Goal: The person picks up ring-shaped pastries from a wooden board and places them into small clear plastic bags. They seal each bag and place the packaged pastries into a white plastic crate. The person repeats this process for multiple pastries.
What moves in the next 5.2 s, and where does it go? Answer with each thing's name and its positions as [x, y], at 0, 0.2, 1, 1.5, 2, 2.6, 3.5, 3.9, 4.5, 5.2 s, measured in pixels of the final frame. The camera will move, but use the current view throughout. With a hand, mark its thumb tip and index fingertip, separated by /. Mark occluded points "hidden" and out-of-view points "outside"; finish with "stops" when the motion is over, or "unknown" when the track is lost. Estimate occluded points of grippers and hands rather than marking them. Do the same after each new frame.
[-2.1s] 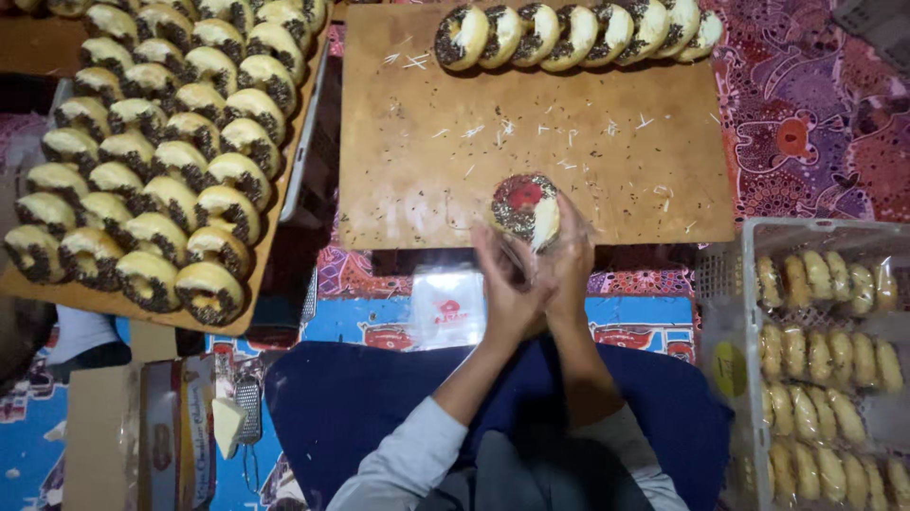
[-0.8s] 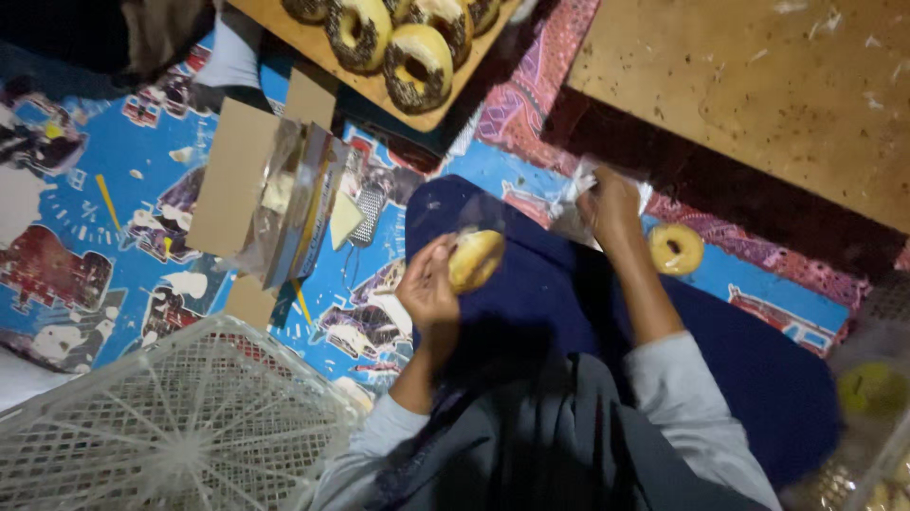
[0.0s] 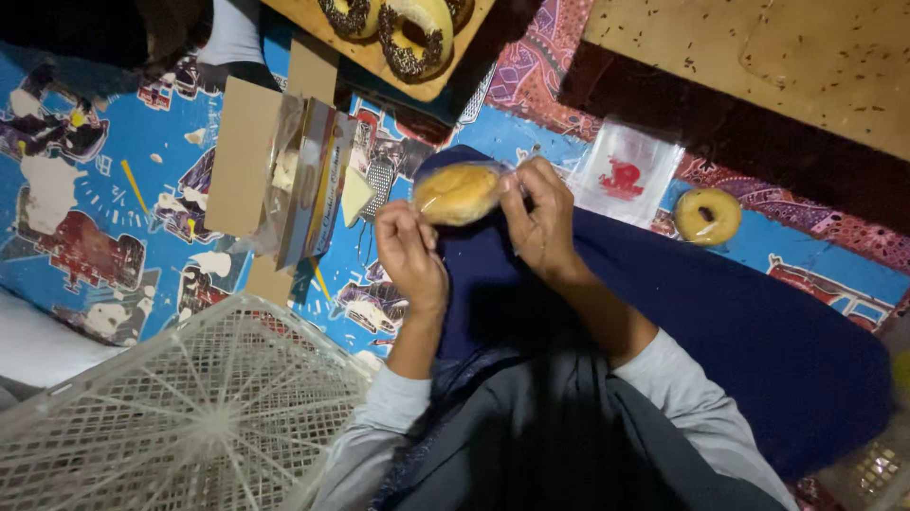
bagged sprinkle donut: [458, 194] [468, 221] [724, 205] [705, 203] outside outside outside outside outside hidden
bagged golden donut: [707, 217] [707, 217] [705, 214] [704, 212] outside outside outside outside hidden hidden
clear plastic bag with red logo: hidden hidden hidden hidden [640, 156] [640, 156] [640, 156] [640, 156] [688, 162] [860, 212]
left hand: [410, 224]/[416, 228] [420, 230]/[427, 244] [650, 182]/[650, 189] [688, 186]/[690, 184] [633, 116]/[621, 94] [598, 121]/[606, 110] [635, 134]/[637, 130] [639, 142]/[642, 138] [681, 176]/[691, 169] [874, 214]/outside
right hand: [508, 187]/[511, 201] [504, 204]/[513, 219] [756, 195]/[733, 201] [746, 192]/[766, 176] outside outside outside outside outside [889, 224]/[895, 206]

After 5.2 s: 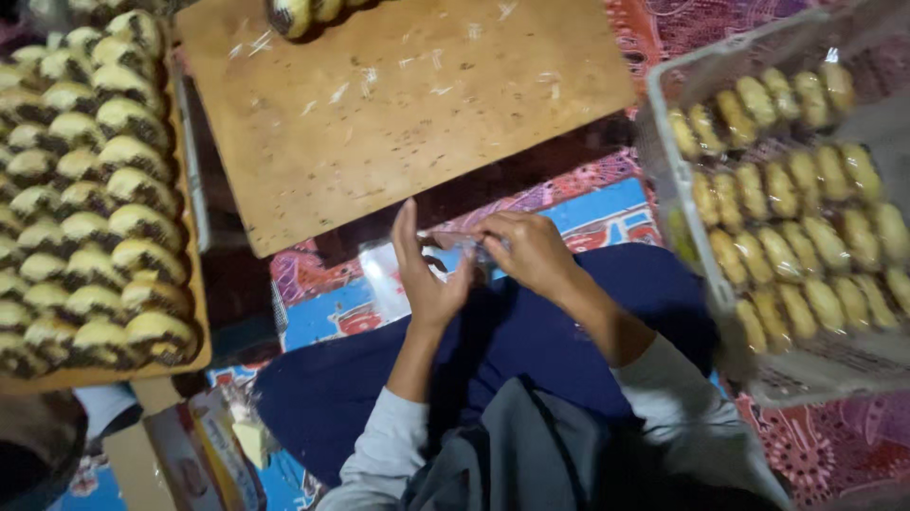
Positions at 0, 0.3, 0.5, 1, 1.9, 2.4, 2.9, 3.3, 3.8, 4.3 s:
chocolate sprinkle and cream donut: [289, 14] [289, 14] [289, 14] [289, 14] [262, 109] [263, 241] [263, 483] [265, 476] [279, 470] [253, 451]
clear plastic bag with red logo: [458, 248] [422, 215] [392, 151] [266, 68] [248, 105] [269, 233] hidden hidden hidden hidden
left hand: [459, 248]/[429, 212] [406, 206]/[397, 195] [397, 205]/[381, 191] [224, 93]/[230, 59] [221, 124]/[236, 85] [341, 286]/[297, 267] [263, 449]/[270, 434] [265, 457]/[269, 442] [259, 463]/[281, 429] [275, 460]/[289, 465]
right hand: [487, 235]/[479, 222] [434, 231]/[422, 201] [406, 185]/[394, 144] [287, 114]/[272, 91] [269, 141]/[260, 65] [303, 261]/[285, 201] [273, 467]/[270, 456] [303, 383]/[291, 363] [301, 415]/[299, 414] [314, 395]/[333, 395]

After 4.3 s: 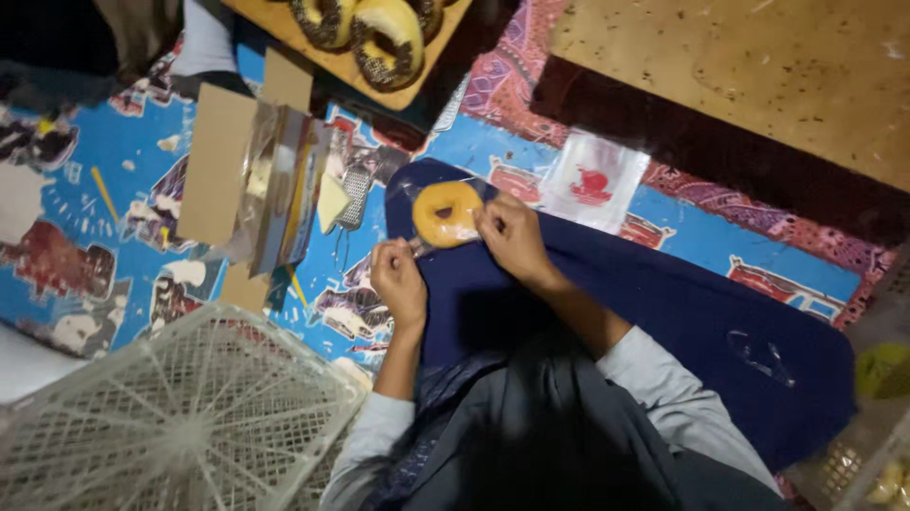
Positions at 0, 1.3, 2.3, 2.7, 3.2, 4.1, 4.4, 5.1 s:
chocolate sprinkle and cream donut: [448, 214] [682, 219] stops
chocolate sprinkle and cream donut: outside outside outside outside outside [512, 181] [454, 219] [443, 254]
clear plastic bag with red logo: [594, 180] [608, 160] outside outside outside [518, 168] hidden hidden
left hand: [404, 234]/[411, 248] [614, 158]/[614, 144] outside outside outside [507, 186]/[503, 165] [434, 221]/[433, 205] [411, 217]/[426, 214]
right hand: [477, 209]/[491, 222] [626, 145]/[636, 153] outside outside outside [522, 173]/[521, 150] [457, 207]/[466, 198] [432, 234]/[401, 207]

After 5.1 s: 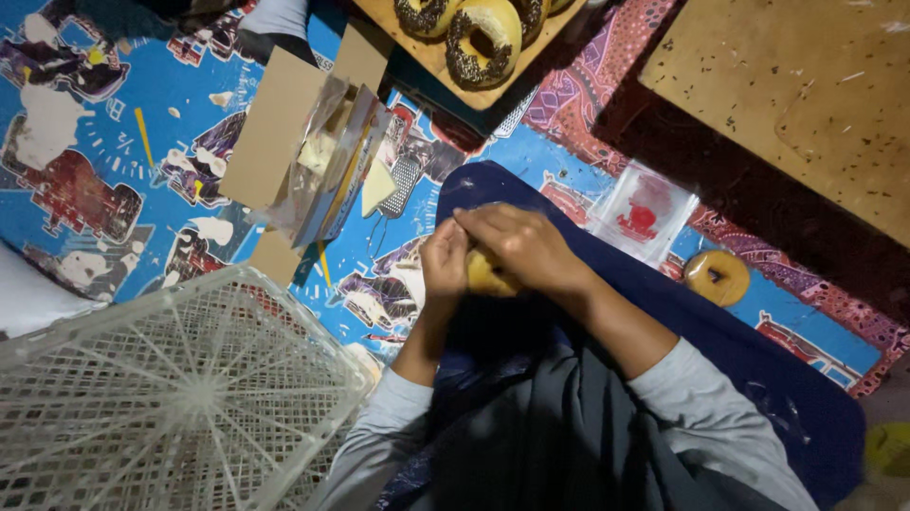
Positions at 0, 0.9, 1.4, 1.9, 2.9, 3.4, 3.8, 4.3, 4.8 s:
chocolate sprinkle and cream donut: [715, 278] [715, 278] [715, 278] [722, 270] [737, 252] outside hidden hidden hidden
chocolate sprinkle and cream donut: [491, 270] [508, 257] [508, 235] [720, 275] [730, 239] outside outside outside outside
clear plastic bag with red logo: [643, 214] [643, 214] [643, 214] [643, 214] [643, 214] [643, 214] [638, 205] [703, 200] [820, 178]
left hand: [464, 227]/[478, 226] [461, 229]/[479, 226] [472, 243]/[472, 260] [685, 253]/[662, 245] [722, 232]/[720, 224] [793, 311]/[831, 296] [632, 184]/[638, 178] [704, 200]/[708, 155] [743, 184]/[756, 148]
right hand: [487, 248]/[463, 216] [527, 223]/[515, 222] [539, 237]/[546, 248] [738, 263]/[742, 264] [810, 308]/[800, 305] outside unknown

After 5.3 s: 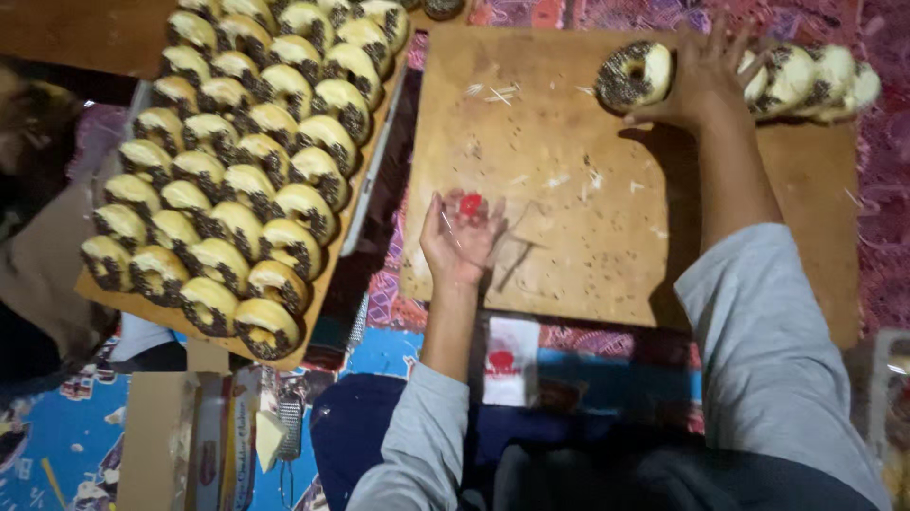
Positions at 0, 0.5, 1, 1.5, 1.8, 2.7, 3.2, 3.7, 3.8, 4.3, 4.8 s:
chocolate sprinkle and cream donut: [634, 78] [510, 242] [419, 333] [342, 498] [356, 474] [333, 451] [546, 347] [583, 369] stops
clear plastic bag with red logo: [471, 220] [451, 210] [414, 329] hidden hidden hidden hidden hidden hidden hidden hidden
clear plastic bag with red logo: [509, 361] [509, 361] [509, 361] [509, 361] [509, 361] [509, 361] [509, 361] [498, 340] [492, 342] [531, 318] [486, 218]
left hand: [437, 198]/[452, 197] [409, 205]/[429, 182] [458, 387]/[438, 355] [319, 458]/[325, 443] [317, 471]/[325, 454] [298, 473]/[308, 487] [489, 338]/[477, 324] [501, 341]/[496, 330] [494, 339]/[475, 319] [527, 360]/[529, 352] [457, 207]/[462, 200]
right hand: [626, 130]/[677, 28] [508, 269]/[531, 203] [444, 356]/[441, 298] [327, 492]/[315, 480] [377, 403]/[370, 375] [356, 433]/[369, 437] [561, 332]/[565, 321] [513, 314]/[519, 312] [510, 320]/[510, 316] [521, 338]/[523, 307] [637, 144]/[679, 73]

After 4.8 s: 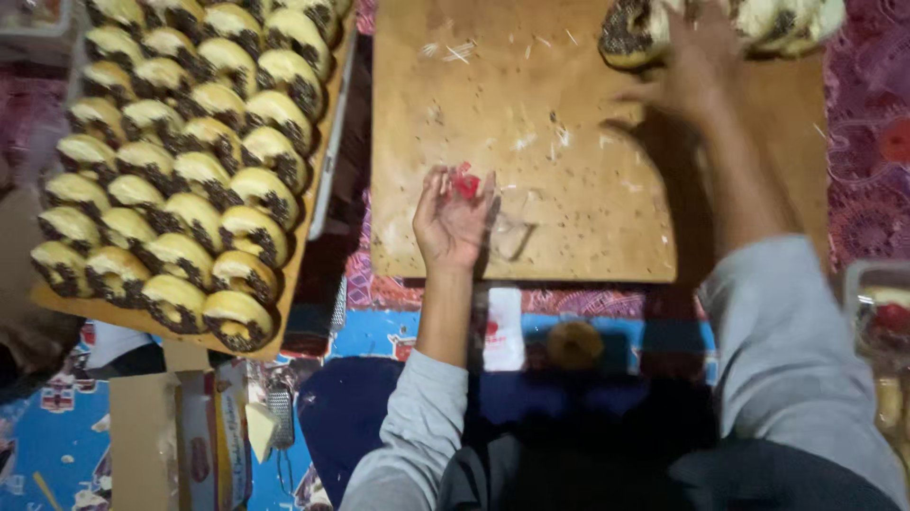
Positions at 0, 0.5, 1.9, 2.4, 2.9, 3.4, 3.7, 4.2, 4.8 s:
chocolate sprinkle and cream donut: [574, 345] [574, 345] [574, 345] [574, 345] [574, 345] [574, 345] [574, 345] [570, 338] [563, 328]
chocolate sprinkle and cream donut: [636, 31] [535, 217] [340, 484] [354, 485] [359, 457] [337, 434] [367, 449] [551, 330] [577, 343]
clear plastic bag with red logo: [466, 196] [430, 196] hidden hidden hidden hidden hidden hidden hidden
left hand: [436, 187]/[440, 179] [382, 201]/[407, 180] [301, 457]/[311, 442] [332, 457]/[339, 442] [288, 476]/[294, 449] [307, 455]/[311, 460] [347, 476]/[354, 491] [500, 346]/[499, 346] [571, 349]/[562, 322]
right hand: [613, 108]/[650, 30] [537, 238]/[557, 170] [331, 473]/[338, 459] [322, 457]/[298, 433] [375, 442]/[366, 423] [359, 406]/[365, 413] [406, 431]/[421, 436] [559, 316]/[561, 309] [636, 302]/[623, 301]

